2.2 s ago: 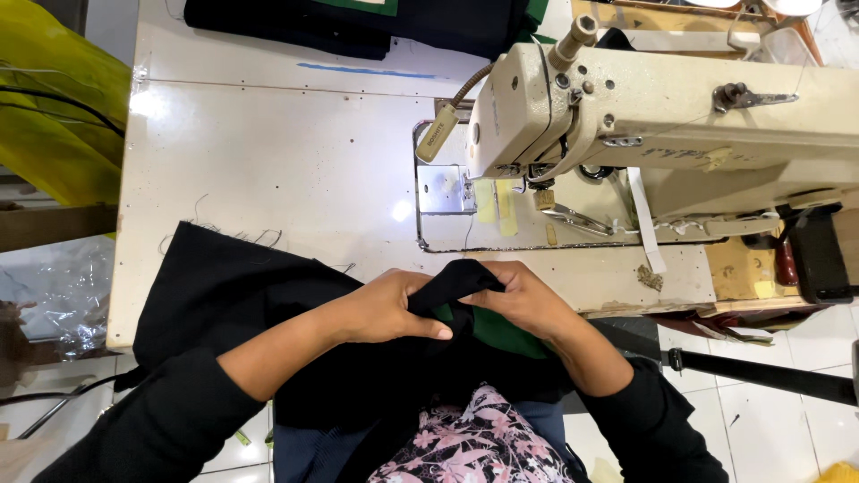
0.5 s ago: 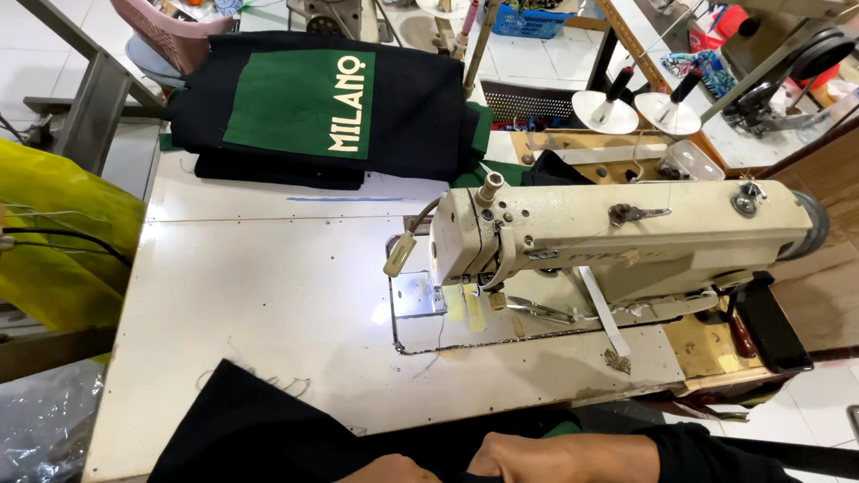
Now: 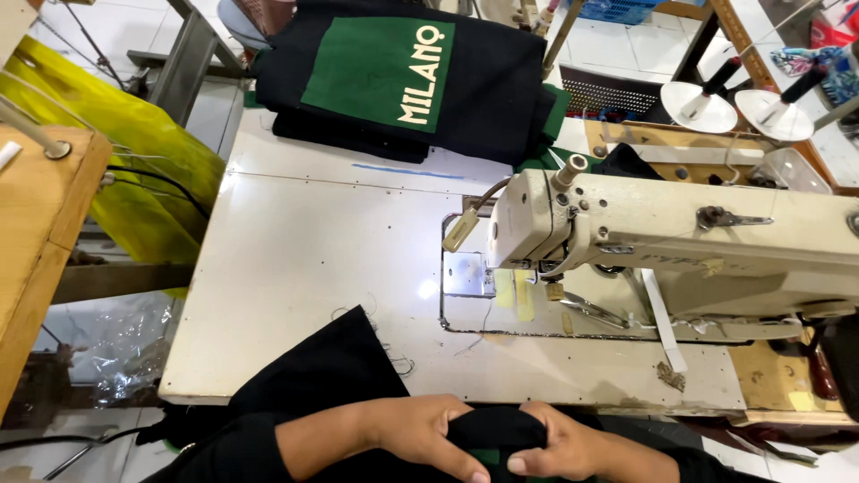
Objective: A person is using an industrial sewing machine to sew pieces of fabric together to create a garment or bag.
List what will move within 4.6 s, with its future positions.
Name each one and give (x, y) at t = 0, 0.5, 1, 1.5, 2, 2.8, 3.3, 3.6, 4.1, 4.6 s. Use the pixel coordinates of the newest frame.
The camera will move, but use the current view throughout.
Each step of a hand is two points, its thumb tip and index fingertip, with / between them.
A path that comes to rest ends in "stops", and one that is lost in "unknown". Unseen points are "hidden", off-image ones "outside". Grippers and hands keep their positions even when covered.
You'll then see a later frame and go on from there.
black garment piece with green pocket panel: (403, 463) (417, 447) (419, 449) (418, 453) (418, 462) (412, 451) (412, 456) (404, 447) (410, 455) (414, 460)
left hand: (483, 481)/(465, 467) (467, 434)/(453, 424) (463, 436)/(446, 425) (477, 433)/(459, 420) (476, 444)/(469, 425) (465, 431)/(460, 416) (450, 433)/(459, 421) (448, 419)/(460, 409) (482, 430)/(471, 414) (474, 437)/(476, 397)
right hand: (511, 470)/(520, 450) (484, 426)/(518, 431) (481, 420)/(521, 429) (476, 409)/(480, 400) (473, 412)/(466, 395) (476, 429)/(466, 408) (485, 416)/(512, 416) (484, 407)/(519, 412) (500, 387)/(483, 393) (484, 404)/(472, 391)

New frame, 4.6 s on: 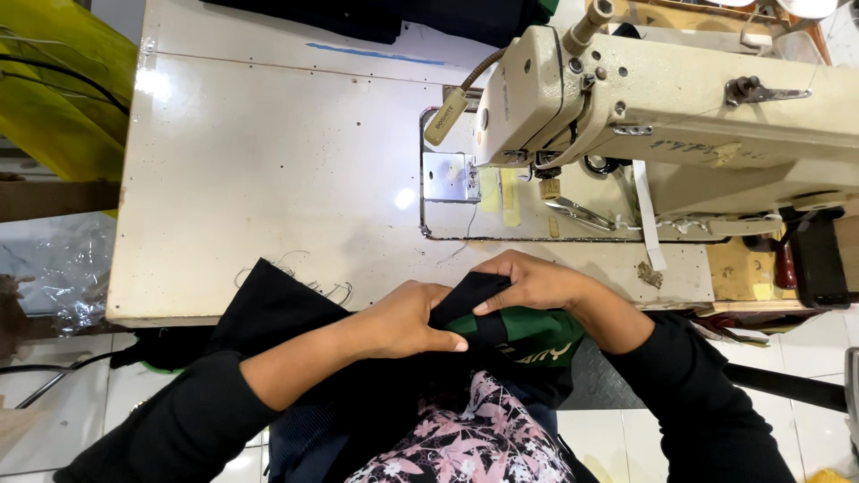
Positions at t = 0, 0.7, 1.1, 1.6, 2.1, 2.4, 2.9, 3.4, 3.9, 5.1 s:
black garment piece with green pocket panel: (403, 372) (387, 356) (395, 415) (400, 337) (340, 309) (328, 301) (326, 321) (118, 474) outside outside
left hand: (465, 346)/(465, 308) (338, 300)/(361, 280) (332, 430)/(341, 348) (88, 186)/(115, 167) (178, 283)/(217, 267) (184, 297)/(228, 263) (238, 338)/(236, 318) outside unknown
right hand: (473, 315)/(460, 303) (536, 322)/(516, 295) (579, 349)/(585, 332) (719, 290)/(756, 282) (485, 384)/(439, 357) (464, 410)/(439, 354) (456, 298)/(442, 245) outside/(355, 464) unknown

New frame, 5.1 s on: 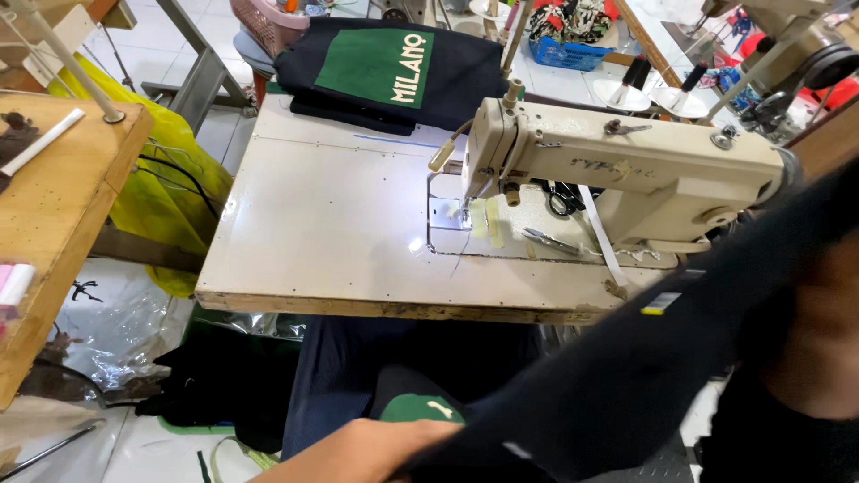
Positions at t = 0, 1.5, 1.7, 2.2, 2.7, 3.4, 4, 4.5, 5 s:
black garment piece with green pocket panel: (644, 362) (363, 254) (364, 250) (359, 265) (350, 256) (366, 261) (358, 260) stops
left hand: outside/(490, 433) (189, 246)/(193, 211) (247, 239)/(258, 222) (342, 229)/(311, 237) (309, 216)/(320, 226) (328, 236)/(312, 205) (317, 279)/(316, 281) (93, 350)/(59, 353) (343, 304)/(341, 306)
right hand: (781, 239)/(741, 192) (392, 229)/(384, 209) (380, 241)/(376, 240) (298, 212)/(318, 212) (358, 269)/(361, 229) (339, 208)/(337, 200) (368, 312)/(367, 319) (561, 350)/(578, 354) (403, 257)/(402, 248)

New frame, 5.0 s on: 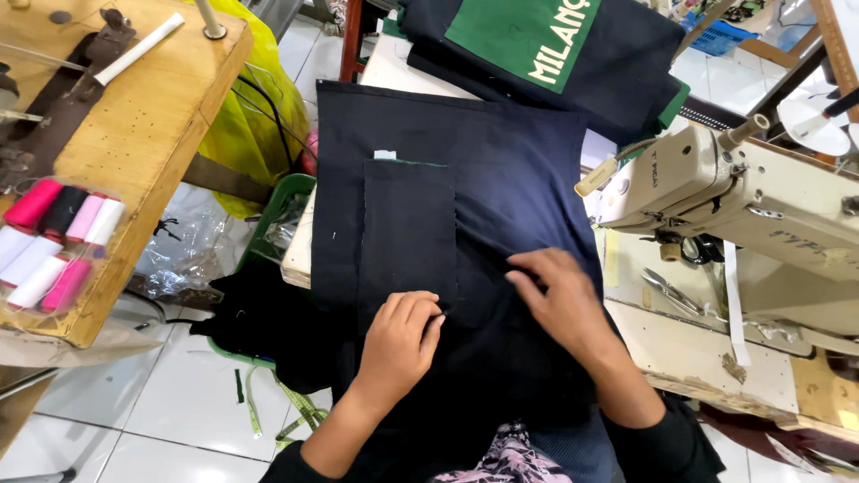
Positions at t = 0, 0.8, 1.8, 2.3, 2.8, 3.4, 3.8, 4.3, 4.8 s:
black garment piece with green pocket panel: (456, 262) (450, 266) (445, 278) (441, 265) (450, 265) (451, 265) (448, 267) (450, 266) (443, 264)
left hand: (439, 317)/(436, 318) (419, 193)/(413, 163) (407, 191)/(400, 174) (440, 315)/(423, 301) (452, 269)/(432, 256) (441, 233)/(423, 234) (426, 233)/(419, 229) (438, 233)/(409, 190) (435, 299)/(422, 316)
right hand: (512, 275)/(510, 261) (518, 291)/(476, 284) (486, 68)/(484, 49) (479, 218)/(478, 211) (455, 183)/(460, 182) (425, 156)/(436, 165) (436, 179)/(444, 181) (416, 172)/(410, 167) (424, 187)/(421, 194)

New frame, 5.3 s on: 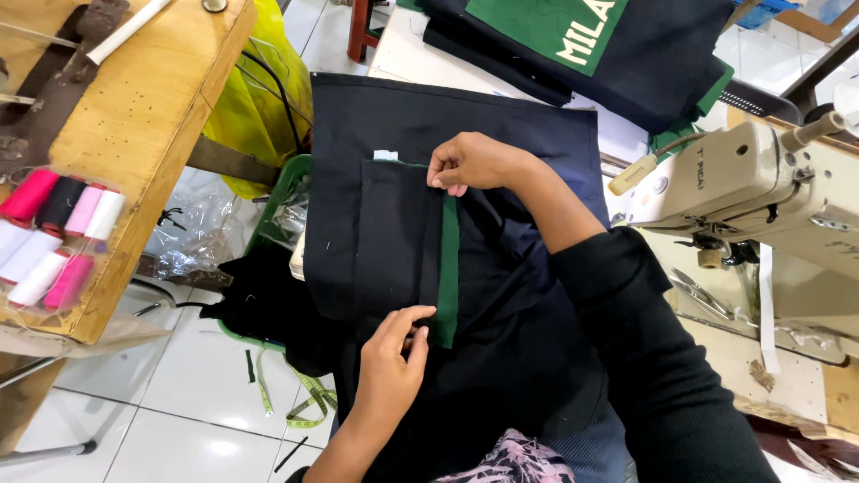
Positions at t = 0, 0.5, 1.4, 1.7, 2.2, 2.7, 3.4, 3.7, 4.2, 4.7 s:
black garment piece with green pocket panel: (456, 268) (454, 275) (455, 280) (455, 283) (351, 183) (422, 248) (497, 283) (459, 291) (453, 285) (469, 291)
left hand: (423, 331)/(435, 312) (441, 376)/(451, 349) (422, 197)/(436, 197) (423, 195)/(423, 189) (247, 69)/(261, 70) (570, 188)/(564, 182) (610, 245)/(609, 242) (598, 239)/(597, 233) (588, 233)/(566, 221) (603, 245)/(594, 225)
right hand: (439, 181)/(436, 189) (432, 192)/(426, 180) (405, 346)/(443, 349) (422, 335)/(445, 352) (232, 324)/(224, 312) (546, 382)/(555, 397) (623, 316)/(606, 289) (566, 318)/(546, 307) (553, 341)/(594, 305) (592, 361)/(592, 338)

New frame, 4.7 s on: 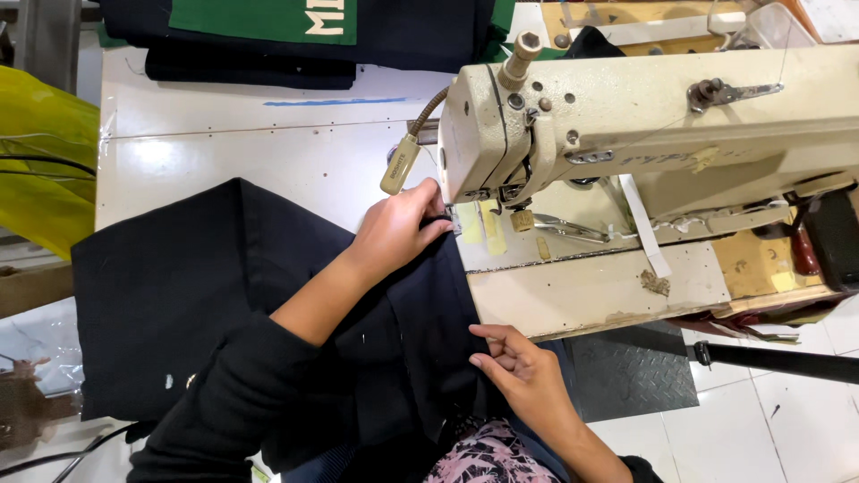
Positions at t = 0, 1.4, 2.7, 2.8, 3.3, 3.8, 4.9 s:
black garment piece with green pocket panel: (315, 349) (283, 306) (292, 287) (292, 287) (289, 294) (288, 297) (282, 282)
left hand: (449, 227)/(428, 212) (463, 284)/(464, 237) (449, 226)/(439, 232) (450, 225)/(440, 230) (420, 231)/(418, 203) (451, 275)/(459, 231) (448, 268)/(457, 229)
right hand: (476, 359)/(470, 333) (490, 261)/(467, 232) (463, 258)/(457, 233) (462, 258)/(458, 232) (461, 259)/(456, 232) (467, 258)/(463, 229) (459, 247)/(458, 228)

